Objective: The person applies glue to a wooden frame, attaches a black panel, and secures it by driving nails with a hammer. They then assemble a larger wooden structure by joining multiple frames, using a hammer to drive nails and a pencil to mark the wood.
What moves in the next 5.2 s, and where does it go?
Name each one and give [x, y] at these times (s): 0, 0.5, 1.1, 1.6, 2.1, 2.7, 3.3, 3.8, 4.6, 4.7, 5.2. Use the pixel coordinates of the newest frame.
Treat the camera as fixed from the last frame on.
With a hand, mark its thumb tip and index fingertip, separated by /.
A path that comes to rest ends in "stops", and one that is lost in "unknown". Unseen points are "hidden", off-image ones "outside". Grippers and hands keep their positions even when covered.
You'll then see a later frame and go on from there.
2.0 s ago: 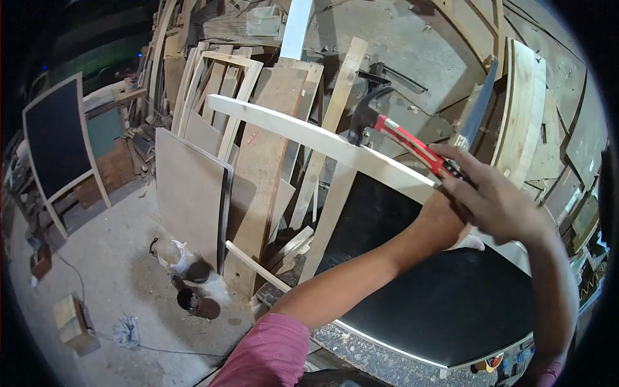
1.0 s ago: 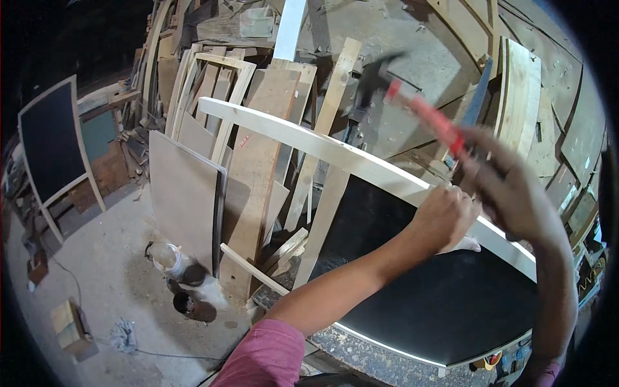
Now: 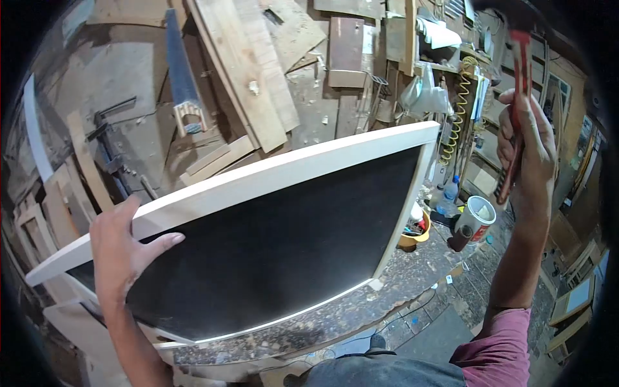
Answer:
red-handled claw hammer: [522, 92] [479, 96] [477, 76] [443, 189] [416, 263] [422, 262] stops
wooden frame with black panel: [242, 252] [388, 199] [405, 195] [439, 180] [413, 185] [418, 183] [419, 183] [415, 185] [421, 186] stops
left hand: [176, 237]/[143, 214] [440, 156]/[415, 135] [435, 142]/[414, 131] [436, 134]/[423, 128] [403, 104]/[394, 114] [412, 110]/[397, 118] [415, 109]/[397, 119] [410, 107]/[394, 119] [417, 111]/[399, 122] stops
right hand: [519, 98]/[498, 96] [490, 109]/[480, 92] [485, 99]/[474, 85] [451, 189]/[448, 191] [421, 252]/[421, 252] [408, 216]/[406, 214] [413, 205]/[413, 207] [429, 197]/[425, 197] [419, 206]/[418, 207] [417, 206]/[416, 208] [417, 216]/[416, 215]

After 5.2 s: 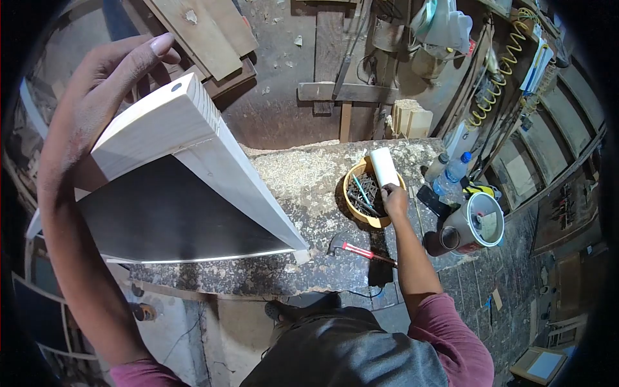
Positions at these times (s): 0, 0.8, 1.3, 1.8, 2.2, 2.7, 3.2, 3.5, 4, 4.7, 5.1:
red-handled claw hammer: [366, 253] [366, 253] [366, 253] [366, 253] [366, 253] [366, 253] [365, 252] [358, 241] [437, 24] hidden hidden
wooden frame with black panel: [160, 211] [157, 208] [147, 216] [105, 232] [100, 243] [94, 233] [90, 248] [90, 245] [90, 241] [93, 238] [93, 233]
long metal nail: hidden [384, 178] [370, 155] outside [177, 20] outside [156, 43] [170, 48] [170, 54] [176, 53] [178, 53]
left hand: [162, 43]/[168, 70] [166, 40]/[170, 66] [167, 39]/[168, 66] [168, 48]/[178, 47] [161, 21]/[175, 19] [165, 19]/[165, 41] [141, 49]/[150, 52] [144, 59]/[153, 68] [140, 68]/[152, 74] [145, 66]/[155, 69] [146, 66]/[155, 67]
right hand: [383, 190]/[385, 188] [391, 176]/[392, 181] [380, 154]/[375, 161] outside/[249, 8] [181, 21]/[180, 35] [346, 240]/[352, 237] [374, 263]/[380, 254] [367, 255]/[372, 245] [457, 55]/[429, 48] unknown

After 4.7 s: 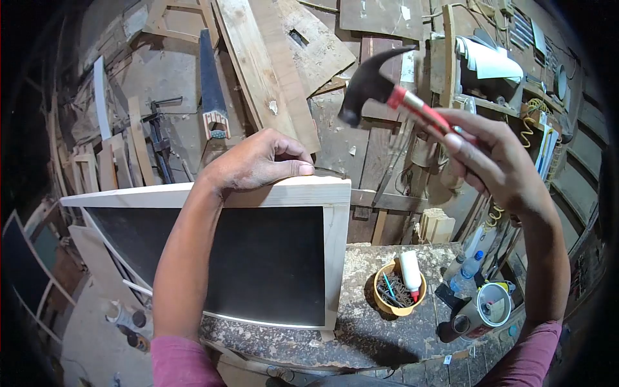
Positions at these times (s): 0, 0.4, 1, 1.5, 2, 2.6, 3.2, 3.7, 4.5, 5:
red-handled claw hammer: [430, 116] [472, 45] [420, 131] [407, 157] [467, 185] [247, 206] [135, 215] [84, 216] [61, 186] [59, 168]
wooden frame with black panel: [218, 259] [221, 256] [218, 256] [223, 250] [198, 260] [133, 254] [119, 238] [85, 227] [75, 219] [72, 220]
long metal nail: [327, 171] [327, 171] [328, 170] [324, 168] [283, 151] [129, 177] [96, 184] [78, 186] [78, 191] [76, 192]
left hand: [311, 172]/[305, 171] [310, 171]/[305, 170] [310, 172]/[304, 169] [311, 169]/[306, 171] [266, 155]/[260, 161] [122, 181]/[124, 183] [91, 187]/[92, 189] [74, 190]/[78, 191] stops
right hand: [449, 142]/[435, 117] [490, 73]/[473, 51] [439, 153]/[423, 132] [467, 131]/[452, 124] [470, 193]/[467, 166] [308, 222]/[330, 195] [135, 219]/[152, 198] [84, 218]/[97, 211] [60, 193]/[68, 188] [55, 178]/[63, 174]

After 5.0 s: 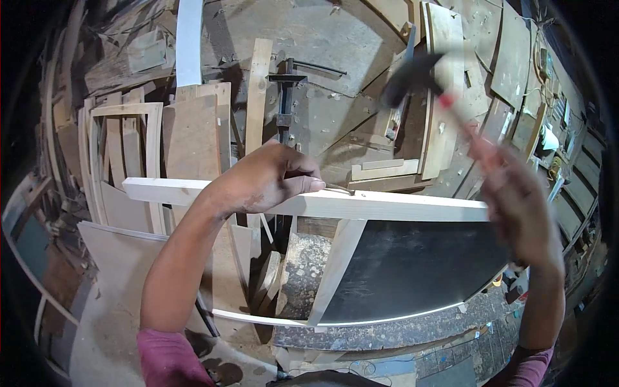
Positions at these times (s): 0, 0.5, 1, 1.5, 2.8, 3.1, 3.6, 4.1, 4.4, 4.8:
red-handled claw hammer: [469, 135] [536, 87] [519, 98] [472, 148] [559, 146] [477, 118] [439, 159] stops
left hand: [319, 188]/[312, 185] [320, 186]/[314, 186] [317, 186]/[309, 186] [320, 176]/[315, 182] [333, 185]/[323, 185] [327, 188]/[315, 186] [295, 222]/[298, 214] [327, 237]/[364, 209] [322, 236]/[359, 208] [308, 245]/[330, 210]
right hand: [494, 169]/[483, 163] [541, 126]/[515, 127] [524, 132]/[506, 126] [474, 180]/[470, 183] [564, 142]/[536, 126] [477, 149]/[476, 149] [436, 163]/[444, 160] [431, 164]/[439, 159] stops

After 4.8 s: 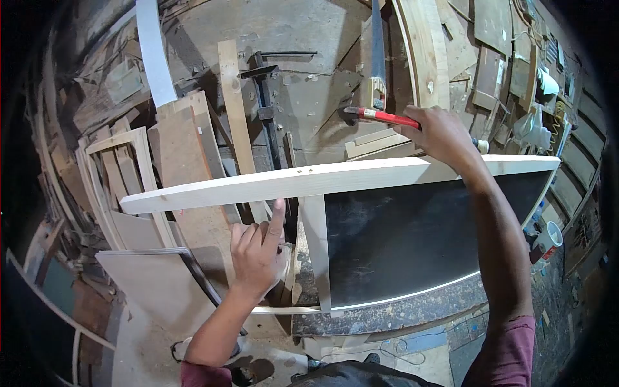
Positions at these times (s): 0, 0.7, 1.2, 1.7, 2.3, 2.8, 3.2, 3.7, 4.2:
red-handled claw hammer: [408, 122] [413, 122] [480, 143] [551, 205] [539, 283] [510, 264] [524, 235] [524, 244] [520, 264]
wooden frame with black panel: [387, 242] [408, 241] [468, 255] [525, 250] [522, 210] [547, 191] [562, 191] [568, 197] [552, 222]
left hand: [279, 235]/[285, 198] [292, 234]/[305, 199] [425, 163]/[430, 154] [528, 188]/[539, 158] [519, 167]/[510, 152] [546, 169]/[542, 159] [559, 175]/[557, 165] [563, 175]/[560, 168] [551, 171]/[545, 172]
right hand: [402, 129]/[410, 120] [408, 129]/[419, 120] [479, 153]/[492, 149] [551, 209]/[556, 199] [533, 279]/[531, 285] [507, 268]/[508, 268] [524, 240]/[523, 237] [524, 246]/[525, 244] [512, 263]/[512, 261]

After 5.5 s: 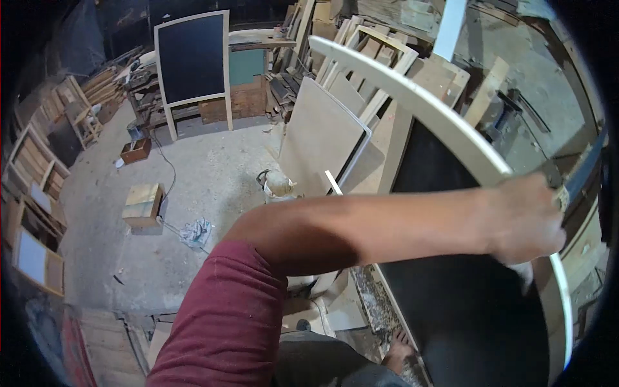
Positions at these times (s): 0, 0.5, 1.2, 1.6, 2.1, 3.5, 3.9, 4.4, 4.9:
wooden frame with black panel: [459, 276] [339, 98] [201, 5] [198, 9] [185, 27] [181, 42] [181, 43] [189, 41] [189, 39]
left hand: [531, 260]/[533, 234] [302, 1]/outside outside outside [161, 20]/[160, 23] [157, 36]/[156, 42] [156, 39]/[155, 44] [154, 50]/[153, 53] [155, 46]/[154, 51]
right hand: [418, 342]/[410, 330] [452, 233]/[441, 220] [319, 5]/[333, 15] [280, 4]/[291, 9] [246, 9]/[255, 14] [230, 30]/[233, 36] stops

